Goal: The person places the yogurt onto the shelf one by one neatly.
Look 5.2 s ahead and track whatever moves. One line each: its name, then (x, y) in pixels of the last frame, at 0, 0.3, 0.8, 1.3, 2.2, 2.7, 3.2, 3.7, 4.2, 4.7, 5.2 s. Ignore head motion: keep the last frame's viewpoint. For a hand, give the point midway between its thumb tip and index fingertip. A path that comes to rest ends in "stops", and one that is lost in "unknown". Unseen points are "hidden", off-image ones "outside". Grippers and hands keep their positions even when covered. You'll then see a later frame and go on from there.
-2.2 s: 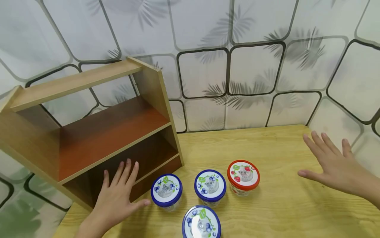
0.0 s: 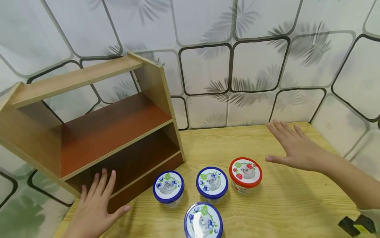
right hand: (268, 140) (265, 138) (256, 136) (248, 133) (231, 129) (225, 128) (215, 134) (209, 135) (201, 131) (191, 129) (184, 128)

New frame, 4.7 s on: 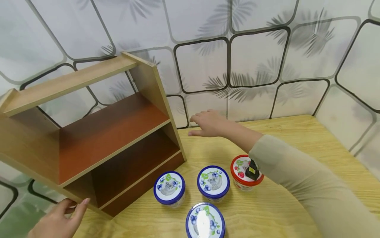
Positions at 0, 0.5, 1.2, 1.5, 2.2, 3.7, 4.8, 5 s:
wooden shelf unit: (104, 136) (104, 136) (104, 134) (104, 134) (104, 135) (111, 131) (135, 127) (138, 126)
left hand: (83, 203) (82, 202) (82, 201) (78, 201) (76, 202) (81, 195) (102, 184) (104, 183)
right hand: (190, 128) (182, 127) (176, 133) (177, 133) (177, 133) (184, 134) (203, 135) (206, 135)

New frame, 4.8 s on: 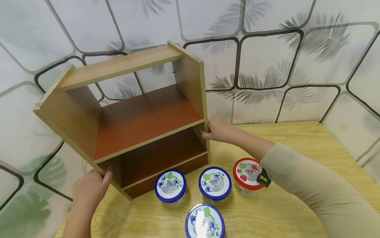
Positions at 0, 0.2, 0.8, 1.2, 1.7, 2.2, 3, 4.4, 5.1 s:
wooden shelf unit: (140, 124) (143, 122) (150, 121) (154, 120) (159, 118) (166, 117) (192, 110) (202, 108) (202, 108)
left hand: (106, 178) (109, 177) (115, 172) (117, 171) (121, 167) (125, 163) (146, 153) (153, 146) (153, 146)
right hand: (208, 136) (211, 136) (217, 136) (220, 137) (224, 138) (228, 137) (251, 140) (255, 143) (266, 157)

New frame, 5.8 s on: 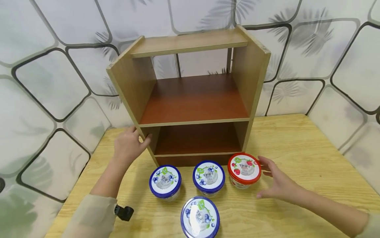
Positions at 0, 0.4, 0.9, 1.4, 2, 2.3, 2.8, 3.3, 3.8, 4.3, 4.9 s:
red-lidded strawberry yogurt tub: (244, 171) (244, 171) (242, 170) (242, 171) (242, 172) (245, 173) (249, 172) (252, 164) (249, 157) (243, 152) (225, 149)
right hand: (256, 175) (253, 170) (245, 172) (244, 173) (241, 172) (245, 174) (249, 175) (249, 165) (248, 159) (241, 156) (224, 153)

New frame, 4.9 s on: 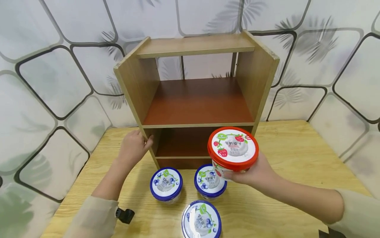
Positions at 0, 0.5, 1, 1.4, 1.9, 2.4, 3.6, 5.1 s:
red-lidded strawberry yogurt tub: (232, 153) (217, 147) (198, 132) (184, 124) (173, 113) (164, 106) (164, 100) (164, 98)
right hand: (229, 157) (214, 150) (197, 133) (185, 124) (175, 112) (166, 106) (168, 100) (177, 107)

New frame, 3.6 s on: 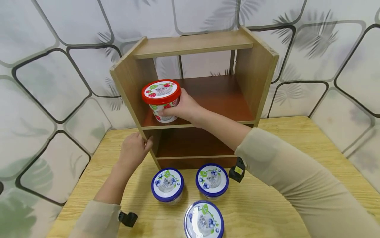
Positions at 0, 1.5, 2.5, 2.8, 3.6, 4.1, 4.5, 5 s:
right hand: (166, 100) (175, 107) (183, 133) (190, 138) (203, 156) (212, 161) (219, 170) (224, 177)

